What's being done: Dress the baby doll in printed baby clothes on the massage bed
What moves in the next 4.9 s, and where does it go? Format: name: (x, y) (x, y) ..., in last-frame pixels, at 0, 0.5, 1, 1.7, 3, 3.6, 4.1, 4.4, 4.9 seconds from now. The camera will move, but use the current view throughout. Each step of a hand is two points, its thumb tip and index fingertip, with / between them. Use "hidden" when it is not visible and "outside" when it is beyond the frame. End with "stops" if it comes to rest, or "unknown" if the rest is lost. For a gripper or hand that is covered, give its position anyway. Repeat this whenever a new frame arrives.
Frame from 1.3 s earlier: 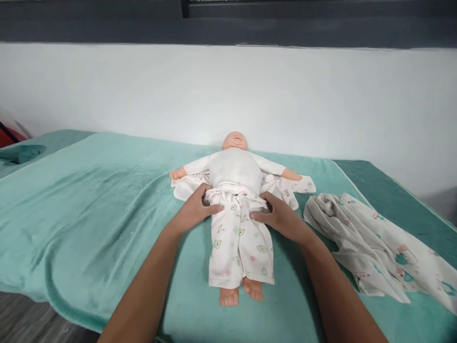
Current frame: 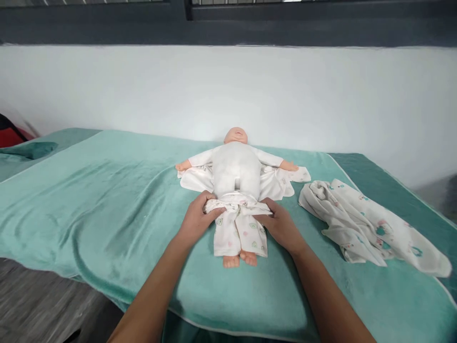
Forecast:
baby doll with white cloth body: (236, 164) (236, 164) (236, 164) (236, 164) (236, 164) (236, 164) (232, 162) (235, 160) (178, 145)
green bear-print baby pants: (239, 224) (240, 221) (240, 231) (234, 280) (223, 244) (184, 229) (188, 224) stops
left hand: (223, 210)/(216, 205) (235, 269)/(231, 211) (229, 247)/(226, 227) outside/(218, 274) (199, 145)/(192, 156) (181, 198)/(181, 189) (227, 187)/(226, 182) (234, 169)/(235, 172) (167, 149)/(174, 157)
right hand: (254, 215)/(259, 215) (244, 260)/(252, 221) (241, 247)/(255, 244) (249, 295)/(251, 280) (224, 257)/(243, 253) (233, 169)/(238, 173) (236, 149)/(248, 144) (238, 137)/(249, 139) (190, 126)/(199, 129)

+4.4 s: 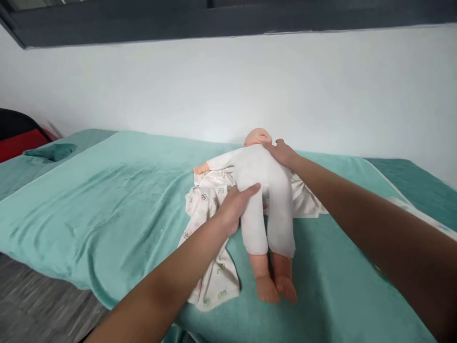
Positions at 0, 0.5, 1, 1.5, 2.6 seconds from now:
baby doll with white cloth body: (261, 170) (192, 148) (170, 151) (173, 157) (173, 157)
green bear-print baby pants: (208, 250) (208, 250) (208, 250) (201, 242) (288, 242)
white baby shirt with faint green print: (303, 198) (303, 198) (303, 198) (268, 194) (323, 220)
left hand: (264, 184)/(262, 185) (185, 156)/(191, 164) (157, 161)/(156, 169) (210, 209)/(213, 203) (309, 244)/(298, 206)
right hand: (261, 141)/(273, 143) (208, 129)/(216, 131) (193, 135)/(199, 134) (259, 178)/(255, 176) (304, 203)/(263, 210)

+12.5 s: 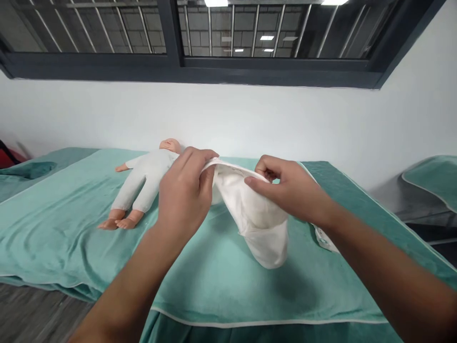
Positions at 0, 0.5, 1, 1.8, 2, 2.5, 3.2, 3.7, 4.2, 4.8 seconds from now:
white baby shirt with teal print: (246, 205) (229, 197) (232, 196) (233, 221) (232, 218) (232, 204) (233, 199) (230, 202) (233, 200) (235, 201)
left hand: (210, 167)/(221, 161) (189, 166)/(203, 154) (190, 173)/(189, 173) (220, 200)/(216, 194) (219, 195)/(212, 186) (222, 184)/(215, 176) (221, 179)/(214, 170) (223, 182)/(216, 176) (226, 190)/(221, 183) (229, 196)/(227, 189)
right hand: (248, 179)/(264, 184) (276, 168)/(272, 165) (290, 168)/(279, 170) (234, 203)/(241, 194) (238, 199)/(246, 185) (239, 185)/(248, 173) (242, 178)/(253, 167) (235, 191)/(235, 185) (246, 208)/(251, 215) (269, 192)/(269, 195)

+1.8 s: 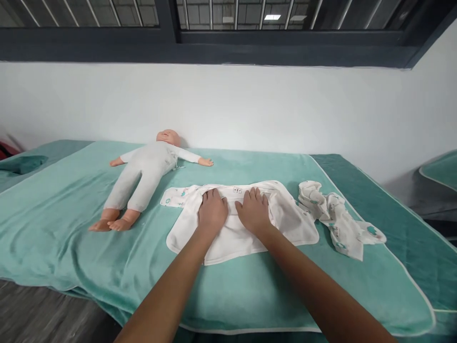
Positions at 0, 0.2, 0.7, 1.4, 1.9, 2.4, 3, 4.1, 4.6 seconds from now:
white baby shirt with teal print: (237, 219) (236, 216) (235, 200) (237, 195) (234, 197) (237, 197) (239, 198) stops
left hand: (223, 197)/(219, 190) (222, 192)/(214, 181) (225, 179)/(217, 170) (224, 174)/(216, 164) (226, 177)/(218, 171) (230, 186)/(224, 178) (233, 193)/(231, 185) stops
right hand: (239, 201)/(247, 191) (243, 196)/(252, 181) (244, 181)/(254, 167) (247, 173)/(259, 160) (240, 187)/(239, 181) (253, 206)/(258, 214) (278, 189)/(278, 193) (296, 182)/(301, 181) (296, 184)/(292, 174)

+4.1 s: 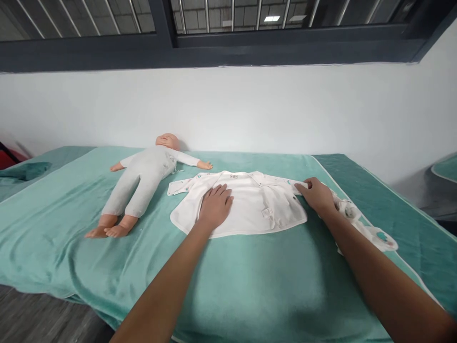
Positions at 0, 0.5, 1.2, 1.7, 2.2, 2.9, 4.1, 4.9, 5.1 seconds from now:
left hand: (231, 196)/(232, 191) (230, 196)/(231, 191) (175, 194)/(175, 184) (167, 190)/(175, 180) (166, 193)/(173, 183) (166, 200)/(173, 194) (227, 181)/(222, 174) (229, 188)/(225, 180) (229, 188)/(224, 181)
right hand: (298, 184)/(303, 183) (298, 187)/(294, 177) (282, 204)/(276, 197) (208, 192)/(214, 182) (197, 207)/(201, 195) (243, 184)/(251, 179) (242, 184)/(244, 178) (243, 188)/(244, 178) (248, 186)/(251, 175)

